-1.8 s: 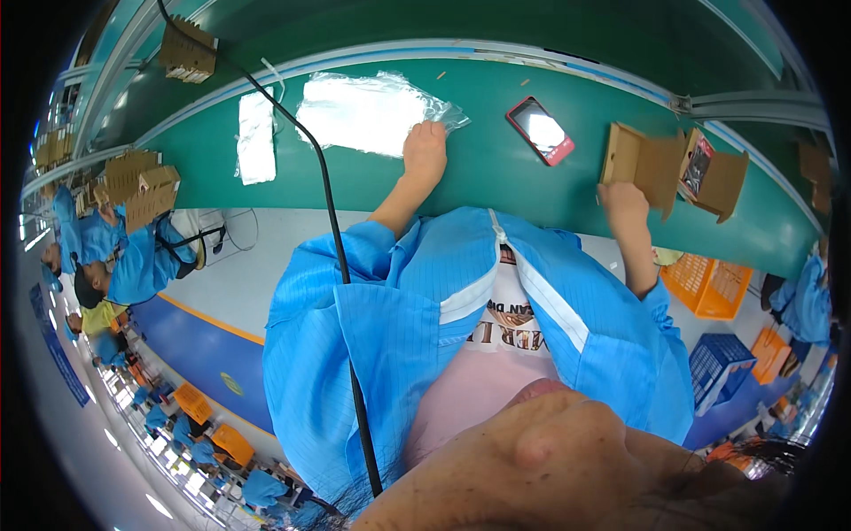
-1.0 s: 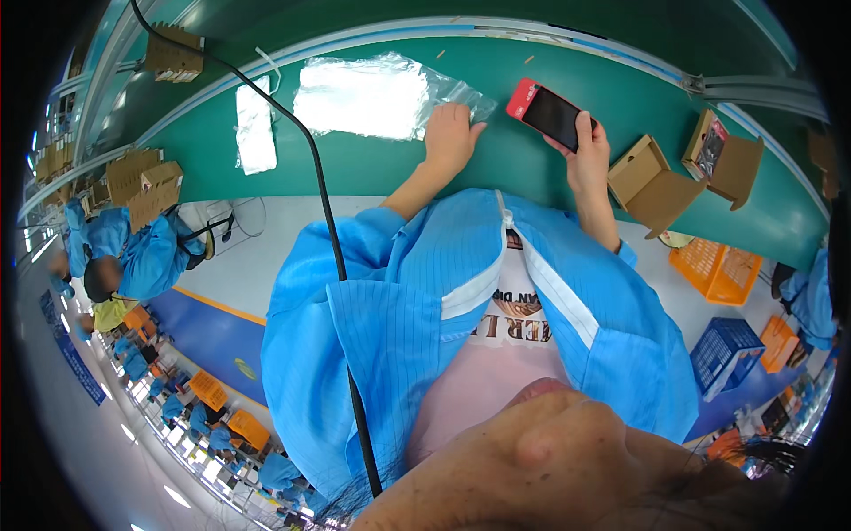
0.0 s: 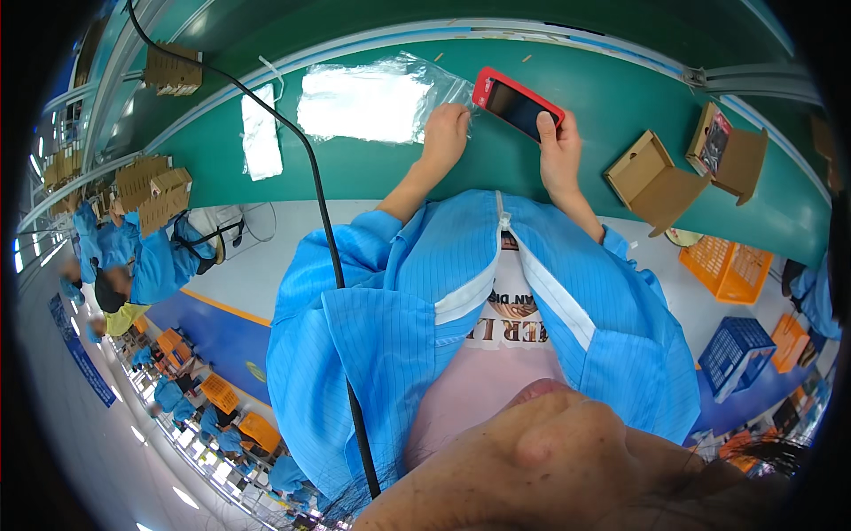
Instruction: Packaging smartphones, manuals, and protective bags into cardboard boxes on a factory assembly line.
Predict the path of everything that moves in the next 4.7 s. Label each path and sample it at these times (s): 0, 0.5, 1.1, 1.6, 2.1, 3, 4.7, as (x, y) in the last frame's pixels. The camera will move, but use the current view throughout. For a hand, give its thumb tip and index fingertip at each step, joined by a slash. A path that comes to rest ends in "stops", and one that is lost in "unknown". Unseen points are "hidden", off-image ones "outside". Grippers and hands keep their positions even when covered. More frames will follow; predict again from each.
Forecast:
red smartphone: (517, 106) (486, 115) (473, 97) (487, 56) (481, 67) (462, 53) (625, 111)
clear plastic bag: (437, 86) (438, 85) (464, 97) (482, 59) (477, 70) (470, 63) (625, 111)
open cardboard box: (653, 181) (653, 181) (653, 181) (653, 181) (653, 181) (653, 181) (653, 121)
clear plastic bag: hidden hidden hidden hidden (424, 78) (393, 28) (393, 28)
left hand: (467, 116)/(468, 112) (453, 107)/(455, 100) (508, 150)/(518, 138) (449, 54)/(452, 58) (410, 65)/(407, 68) (463, 53)/(462, 43) (507, 84)/(501, 57)
right hand: (543, 115)/(541, 109) (499, 125)/(510, 130) (494, 100)/(484, 104) (505, 74)/(497, 63) (496, 80)/(483, 74) (590, 217)/(592, 221) (653, 146)/(654, 139)

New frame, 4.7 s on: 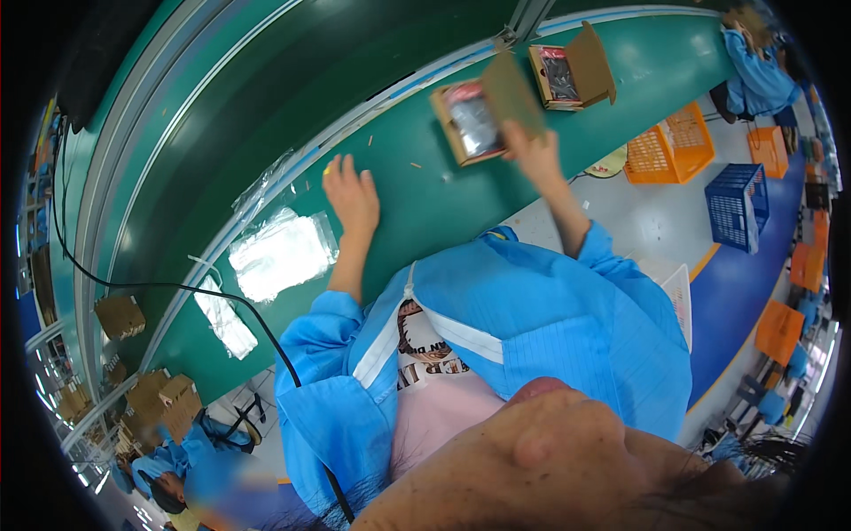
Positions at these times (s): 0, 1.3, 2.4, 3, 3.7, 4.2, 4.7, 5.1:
red smartphone: (472, 121) hidden (572, 83) stops
clear plastic bag: (472, 121) hidden (572, 83) stops
open cardboard box: (487, 114) (593, 74) (583, 79) stops
clear plastic bag: (267, 183) (274, 180) (343, 177) (332, 178) (320, 193) (319, 192) (321, 203) (303, 202)
left hand: (369, 173)/(351, 156) (331, 169)/(313, 160) (373, 190)/(371, 189) (367, 194)/(364, 189) (362, 188)/(361, 190) (362, 193)/(360, 190) (377, 190)/(375, 190) (378, 191)/(372, 184)
right hand: (509, 130)/(509, 123) (539, 57)/(545, 53) (410, 173)/(411, 152) (361, 178)/(369, 191) (373, 176)/(374, 178) (389, 178)/(386, 168) (417, 161)/(414, 153) (323, 181)/(321, 172)

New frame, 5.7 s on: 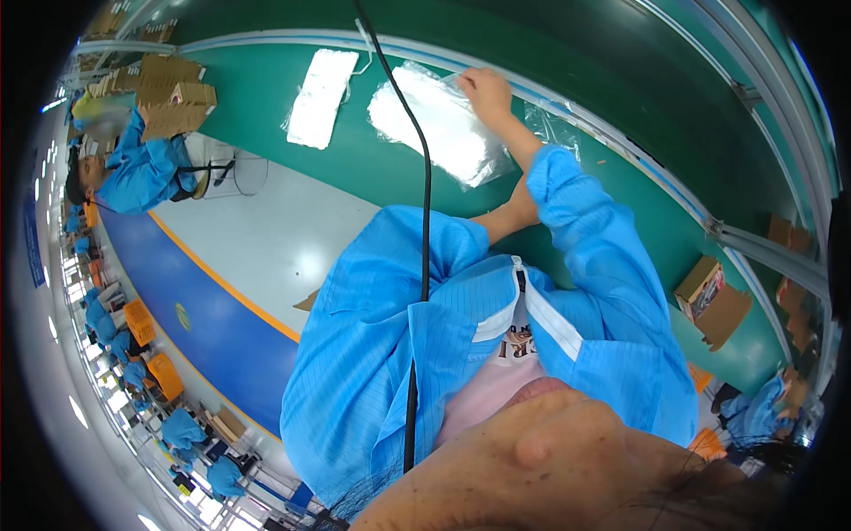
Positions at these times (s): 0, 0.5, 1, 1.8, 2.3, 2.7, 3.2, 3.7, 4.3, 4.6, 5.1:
red smartphone: (706, 292) (706, 292) (710, 293) (696, 265) (682, 104) (643, 85) stops
clear plastic bag: (706, 292) (706, 292) (710, 293) (696, 265) (682, 104) (643, 85) stops
open cardboard box: (715, 304) (715, 304) (718, 308) (709, 279) (700, 112) (652, 93) stops
open cardboard box: (691, 284) (691, 284) (696, 280) (672, 242) (654, 102) (607, 91) stops
clear plastic bag: (555, 130) (556, 140) (553, 154) (555, 150) (557, 150) (551, 148) (546, 138) (554, 153) (559, 145) stops
left hand: (562, 198)/(563, 178) (557, 186)/(553, 180) (552, 182)/(546, 179) (553, 180)/(545, 179) (558, 191)/(554, 188) (563, 198)/(559, 191) (554, 186)/(550, 184) (553, 187)/(548, 183) (559, 177)/(548, 171) (599, 182)/(587, 175) (580, 175)/(567, 171)
right hand: (460, 80)/(466, 81) (575, 172)/(579, 164) (701, 307)/(695, 316) (679, 258)/(664, 253) (670, 110)/(657, 118) (653, 136)/(663, 137) (586, 295)/(586, 273) (615, 270)/(632, 255) (549, 345)/(553, 343) (554, 351)/(553, 348) (547, 339)/(549, 338)

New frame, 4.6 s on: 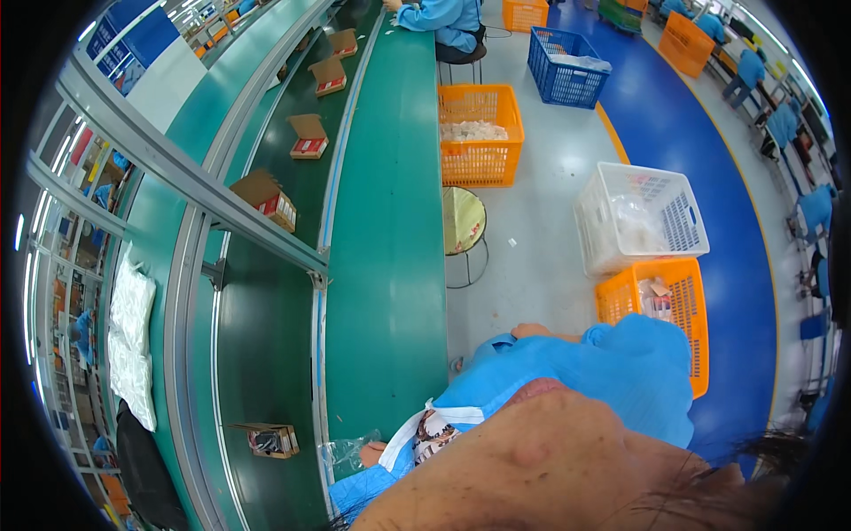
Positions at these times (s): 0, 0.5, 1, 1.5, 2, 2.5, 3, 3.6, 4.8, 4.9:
open cardboard box: (262, 196) (262, 196) (262, 196) (262, 196) (262, 196) (262, 196) (262, 196) (275, 281) (284, 438) (288, 492)
red smartphone: (269, 206) (269, 206) (269, 206) (269, 206) (269, 206) (269, 206) (269, 206) hidden (291, 459) (292, 514)
stack of cardboard phone boxes: (282, 216) (282, 216) (282, 216) (282, 216) (282, 216) (282, 216) (282, 216) (275, 292) (322, 441) (323, 480)
left hand: (354, 409)/(357, 415) (359, 422)/(364, 428) (369, 441)/(373, 444) (369, 440)/(373, 443) (370, 440)/(374, 443) (371, 438)/(375, 442) (373, 440)/(375, 443) (381, 445)/(380, 448) (394, 437)/(392, 439) (393, 438)/(390, 440)

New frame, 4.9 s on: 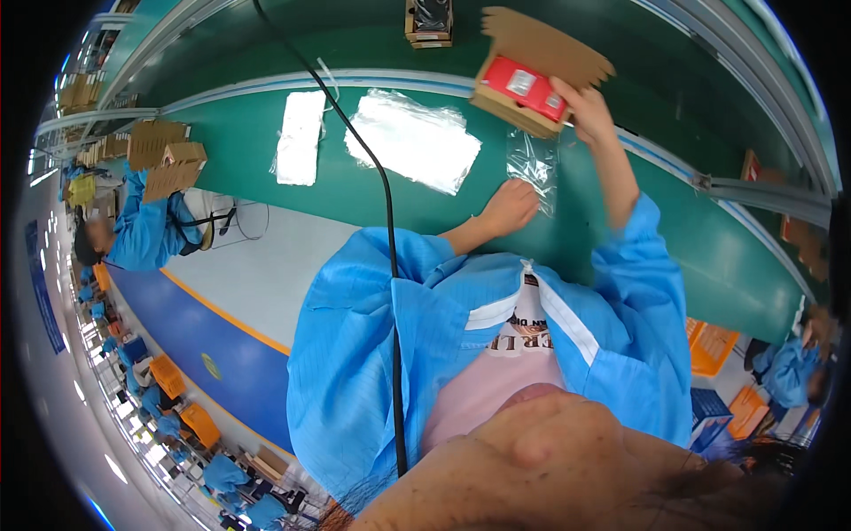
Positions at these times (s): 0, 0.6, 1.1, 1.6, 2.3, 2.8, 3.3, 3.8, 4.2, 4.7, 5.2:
clear plastic bag: (532, 165) (535, 165) (535, 179) (537, 157) (545, 158) (535, 145) (574, 187) (586, 189) (602, 158) (636, 213) (643, 217)
open cardboard box: (535, 73) (491, 68) (537, 103) (602, 175) (675, 226) (675, 226) (675, 226) (675, 226) (675, 226) (655, 214) (666, 223)
red smartphone: (525, 88) (485, 83) (525, 117) (564, 135) (607, 158) (578, 207) (584, 209) (593, 196) (607, 152) (642, 216) (648, 219)
stack of cardboard phone boxes: (515, 112) (475, 105) (480, 89) stops
left hand: (540, 209)/(538, 203) (541, 209)/(537, 204) (541, 209)/(537, 206) (539, 204)/(536, 200) (546, 204)/(549, 200) (546, 180)/(546, 180) (570, 227)/(584, 220) (577, 182)/(573, 189) (610, 156)/(611, 148) (635, 226)/(635, 202) (624, 215)/(644, 199)
right hand: (562, 81)/(558, 75) (517, 81)/(513, 90) (577, 122)/(564, 123) (626, 210)/(631, 198) (595, 169)/(623, 146) (592, 224)/(591, 216) (607, 232)/(585, 230) (585, 227)/(588, 210) (647, 271)/(669, 278) (646, 241)/(644, 244) (662, 247)/(656, 248)

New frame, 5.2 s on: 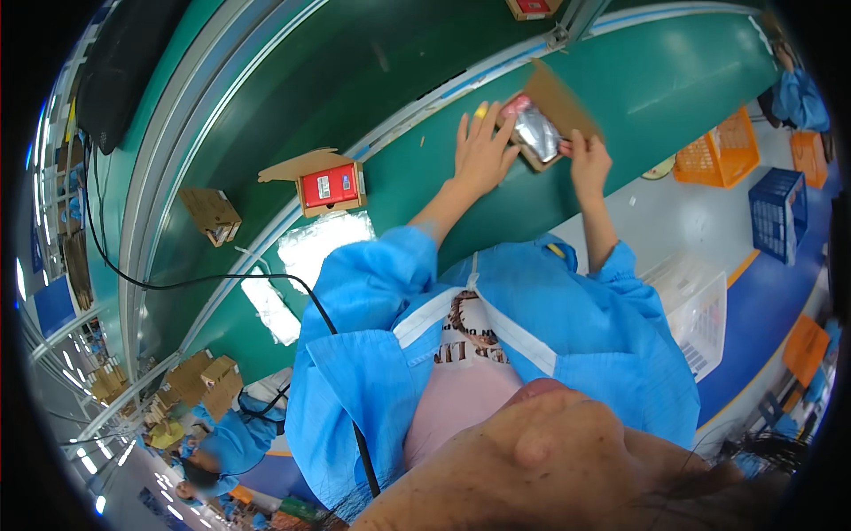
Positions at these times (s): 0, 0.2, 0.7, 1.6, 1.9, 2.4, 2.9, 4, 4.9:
clear plastic bag: (533, 129) (605, 101) (622, 93) stops
open cardboard box: (545, 117) (616, 96) (636, 92) stops
red smartphone: (533, 129) (604, 101) (620, 94) stops
stack of cardboard phone boxes: (327, 183) (327, 183) (323, 189) (253, 250) (246, 258) stops
open cardboard box: (535, 8) (535, 8) (535, 8) (535, 8) (535, 8) (426, 32) (432, 133) (504, 105) (504, 105)
red smartphone: (533, 5) (533, 5) (533, 5) (533, 5) (533, 5) (441, 32) (440, 166) (458, 159) (461, 190)
clear plastic bag: hidden hidden hidden hidden hidden hidden (353, 236) (394, 210) (391, 206)
left hand: (511, 149)/(511, 119) (452, 191)/(445, 172) (365, 203)/(329, 182) (251, 265)/(264, 267) (305, 269)/(304, 269) (378, 245)/(371, 240) (374, 242)/(371, 245) (419, 223)/(415, 222) (418, 218)/(414, 217)
right hand: (577, 132)/(575, 137) (641, 116)/(636, 121) (532, 57)/(534, 61) (261, 232)/(276, 215) (406, 104)/(411, 104) (492, 31)/(499, 30) (506, 119)/(495, 102) (455, 152)/(466, 148) (476, 196)/(484, 192)

